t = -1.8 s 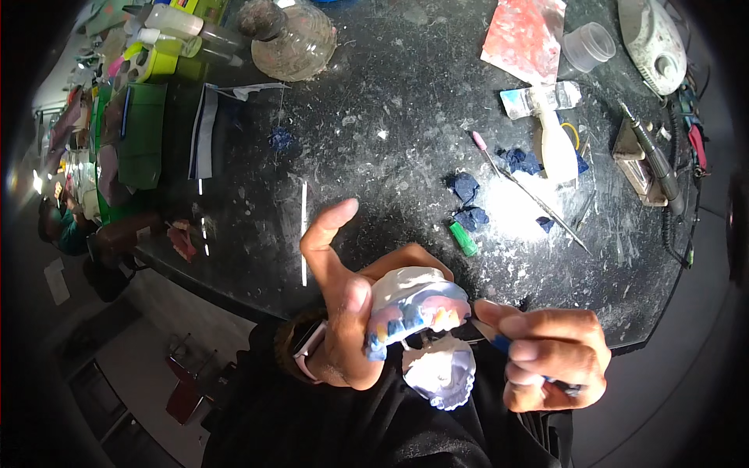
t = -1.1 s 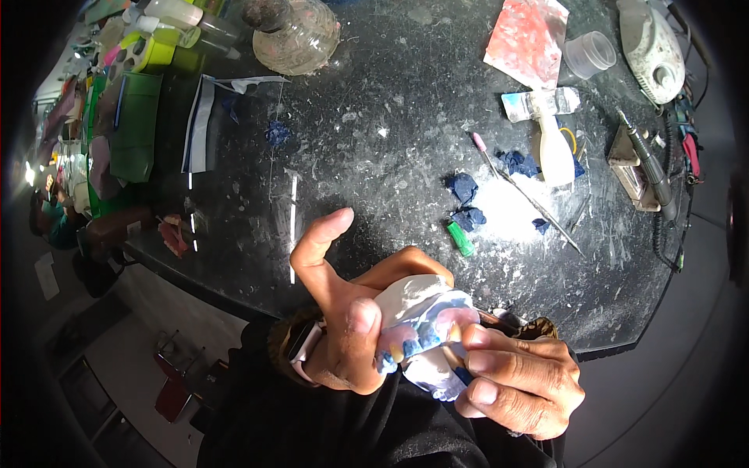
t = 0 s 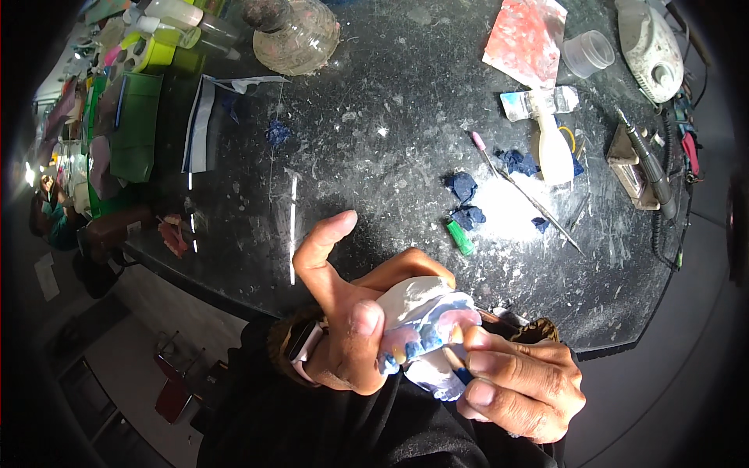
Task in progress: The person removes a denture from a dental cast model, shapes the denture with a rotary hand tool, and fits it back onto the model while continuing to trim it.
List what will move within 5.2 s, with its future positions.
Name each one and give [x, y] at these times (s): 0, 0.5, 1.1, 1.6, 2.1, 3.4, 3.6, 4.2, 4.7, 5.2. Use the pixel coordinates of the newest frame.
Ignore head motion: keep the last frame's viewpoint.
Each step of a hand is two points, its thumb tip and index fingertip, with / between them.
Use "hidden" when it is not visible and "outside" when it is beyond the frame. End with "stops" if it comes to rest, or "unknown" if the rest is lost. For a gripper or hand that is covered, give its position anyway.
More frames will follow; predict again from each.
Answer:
dental cast model on hinged articulator: [424, 333] [428, 328] [457, 366] [462, 378] [442, 381] [438, 394] stops
pink partial denture: [442, 330] [437, 309] [455, 393] [480, 387] [466, 379] [465, 401] [466, 400] [466, 401] [466, 411] [472, 413]
short blue pencil: [465, 374] [518, 227] [501, 242] stops
left hand: [386, 319]/[343, 205] [373, 286]/[362, 182] [428, 379]/[425, 298] [452, 413]/[490, 323] [451, 422]/[436, 359] [456, 409]/[443, 392] [456, 409]/[441, 392] [447, 408]/[441, 391] [462, 417]/[442, 400] [455, 398]/[449, 402]
right hand: [455, 402]/[470, 390] [538, 259]/[524, 220] [463, 388]/[492, 358] [483, 373]/[503, 352] [475, 429]/[536, 395] [479, 425]/[521, 418] [482, 424]/[533, 411] [465, 428]/[525, 422] [477, 432]/[544, 421] [481, 427]/[550, 416]

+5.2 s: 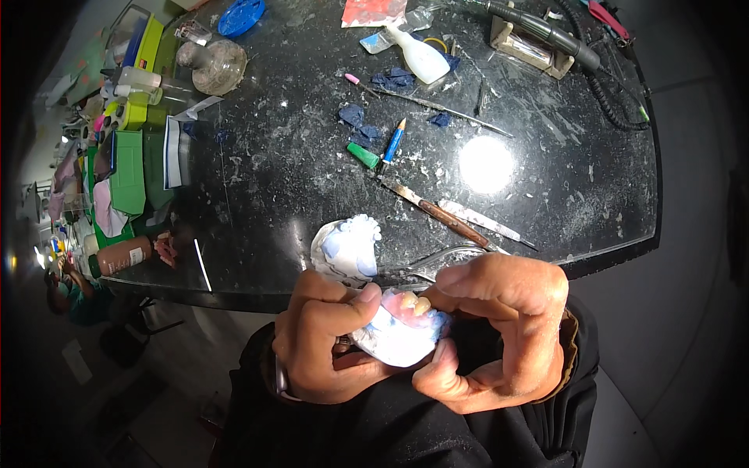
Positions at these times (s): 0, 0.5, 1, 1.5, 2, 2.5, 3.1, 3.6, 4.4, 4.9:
dental cast model on hinged articulator: [379, 307] [373, 298] [349, 278] [367, 294] [367, 280] [356, 249] [336, 234] [311, 192] [304, 193] [283, 172]
pink partial denture: [410, 309] [418, 319] [433, 348] [442, 339] [410, 277] [382, 249] [361, 231] [423, 200] [485, 248] [476, 217]
green plastic cap: [363, 156] [363, 156] [363, 156] [363, 156] [363, 156] [363, 156] [363, 156] [355, 122] stops
left hand: [416, 320]/[373, 295] [417, 333]/[381, 305] [419, 342]/[412, 337] [426, 366]/[399, 327] [417, 334]/[348, 262] [407, 326]/[324, 219] [395, 316]/[300, 206] [330, 260]/[268, 167] [336, 291]/[238, 163] [278, 227]/[242, 173]
right hand: [433, 333]/[483, 257] [455, 349]/[468, 234] [446, 358]/[417, 277] [475, 347]/[418, 247] [433, 326]/[398, 175] [417, 320]/[382, 146] [382, 301]/[356, 183] [450, 288]/[406, 142] [509, 272]/[442, 180] [485, 232]/[401, 158]

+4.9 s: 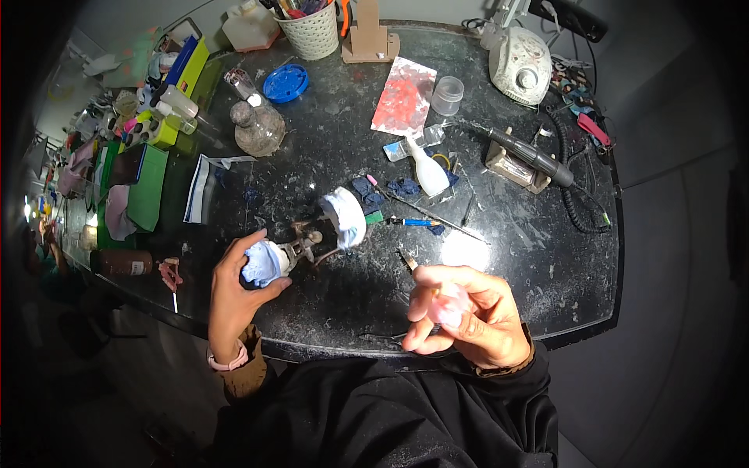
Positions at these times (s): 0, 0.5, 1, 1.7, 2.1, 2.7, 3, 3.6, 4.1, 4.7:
pink partial denture: [449, 307] [400, 320] [412, 260] [433, 278] [430, 280] [430, 280] [432, 284] [434, 287] stops
rotary hand tool: [531, 156] [531, 156] [513, 145] [479, 276] [474, 280] [477, 285] [478, 287] [478, 283] [470, 284] [478, 288]
left hand: [289, 285]/[266, 233] [394, 334]/[393, 293] [419, 278]/[407, 240] [422, 292]/[417, 264] [422, 289]/[417, 266] [424, 282]/[418, 267] [424, 289]/[418, 274] [429, 303]/[422, 275] [424, 311]/[423, 280] [421, 299]/[413, 282]
right hand: [453, 315]/[410, 266] [433, 332]/[391, 307] [534, 164]/[515, 127] [428, 314]/[477, 265] [425, 315]/[470, 267] [426, 316]/[473, 265] [428, 317]/[473, 264] [430, 299]/[477, 266] [430, 290]/[473, 268] [426, 321]/[472, 266]

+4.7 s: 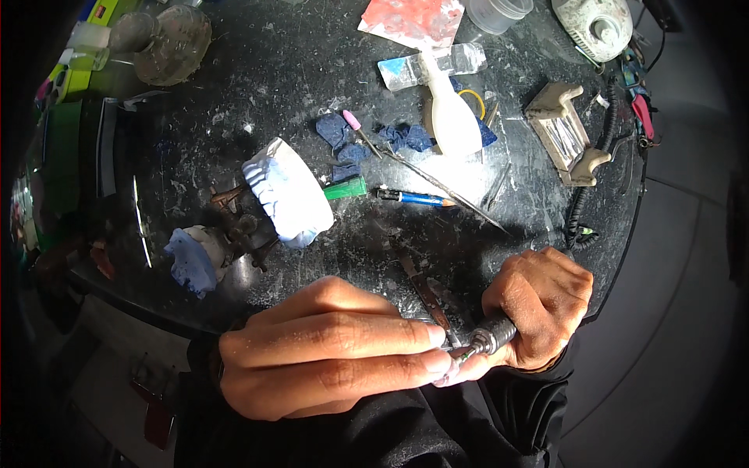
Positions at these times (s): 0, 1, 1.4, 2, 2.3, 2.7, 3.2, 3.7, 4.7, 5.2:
pink partial denture: [448, 369] [445, 362] [446, 360] [448, 370] [453, 375] [453, 377] [452, 379] [452, 381] [451, 375] [441, 352]
rotary hand tool: [497, 332] [495, 329] [496, 327] [498, 332] [504, 333] [512, 340] [501, 340] [504, 335] [501, 333] [537, 299]
left hand: [424, 362]/[420, 366] [427, 351]/[418, 357] [427, 350]/[420, 356] [429, 369]/[433, 362] [432, 383]/[446, 372] [441, 387]/[455, 396] [440, 386]/[453, 389] [428, 387]/[444, 372] [426, 374]/[429, 366] [413, 362]/[429, 351]
right hand: [422, 372]/[495, 296] [418, 373]/[502, 300] [420, 372]/[500, 299] [423, 366]/[505, 298] [439, 360]/[512, 299] [452, 366]/[512, 298] [445, 365]/[500, 297] [431, 377]/[497, 297] [428, 373]/[498, 299] [453, 340]/[531, 284]

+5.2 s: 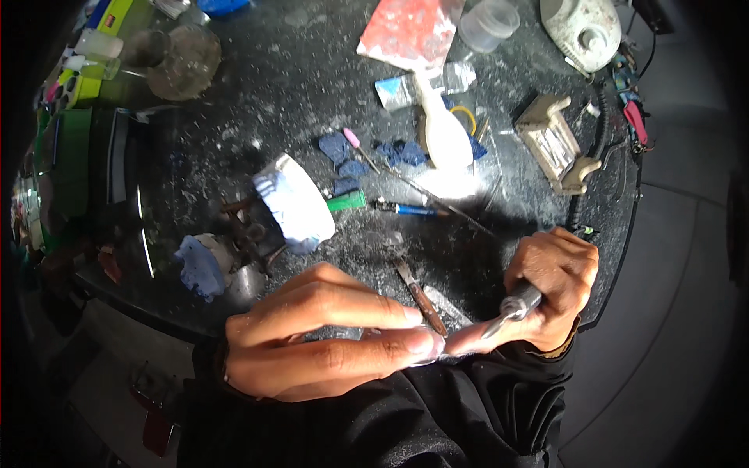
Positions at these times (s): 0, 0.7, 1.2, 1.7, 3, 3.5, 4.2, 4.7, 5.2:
dental cast model on hinged articulator: [258, 228] [263, 221] [283, 236] [375, 312] [374, 331] [322, 249] [307, 236] stops
pink partial denture: [428, 347] [457, 286] [487, 275] [401, 363] [382, 343] [415, 339] [410, 318] [421, 323] [418, 320]
rotary hand tool: [522, 301] [532, 337] [556, 329] [492, 402] [480, 388] [509, 408] [498, 391] [474, 328] [467, 331]
left hand: [405, 358]/[416, 344] [247, 275]/[178, 234] [267, 276]/[201, 209] [349, 342]/[378, 244] [347, 400]/[389, 272] [240, 201]/[254, 187] [419, 362]/[411, 331] [412, 370]/[414, 334] [409, 368]/[413, 335]
right hand: [444, 341]/[516, 288] [491, 280]/[498, 275] [510, 275]/[527, 267] [417, 351]/[443, 343] [403, 358]/[417, 321] [428, 355]/[458, 345] [420, 370]/[460, 331] [402, 373]/[476, 315] [397, 373]/[471, 317]

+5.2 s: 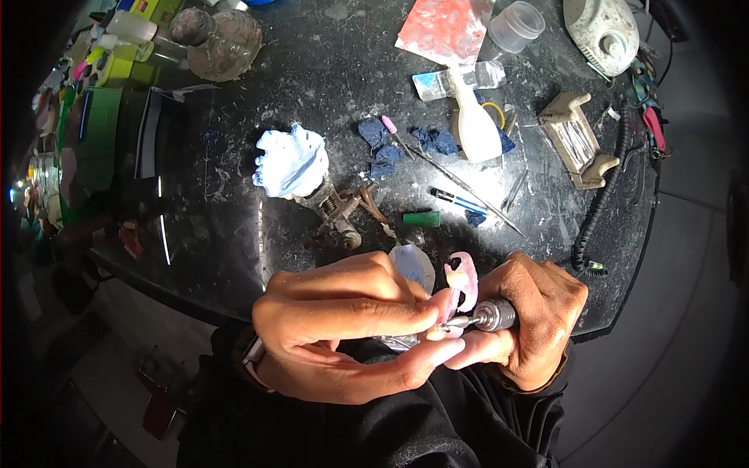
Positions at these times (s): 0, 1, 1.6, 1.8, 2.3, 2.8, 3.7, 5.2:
dental cast model on hinged articulator: [336, 208] [336, 208] [336, 208] [336, 208] [336, 208] [336, 208] [336, 208] [422, 329]
pink partial denture: [455, 292] [465, 305] [479, 315] [470, 313] [465, 351] [476, 339] [531, 263] [421, 346]
rotary hand tool: [496, 315] [502, 320] [511, 325] [504, 322] [506, 327] [514, 325] [581, 322] [527, 352]
left hand: [441, 345]/[452, 303] [443, 363]/[429, 329] [439, 365]/[433, 336] [439, 364]/[431, 332] [436, 350]/[456, 333] [435, 335]/[455, 320] [304, 212]/[240, 161] [391, 381]/[412, 276]
right hand: [424, 355]/[500, 301] [432, 364]/[509, 306] [435, 365]/[512, 307] [432, 362]/[513, 307] [435, 362]/[523, 321] [440, 347]/[520, 307] [538, 274]/[555, 238] [438, 372]/[461, 288]

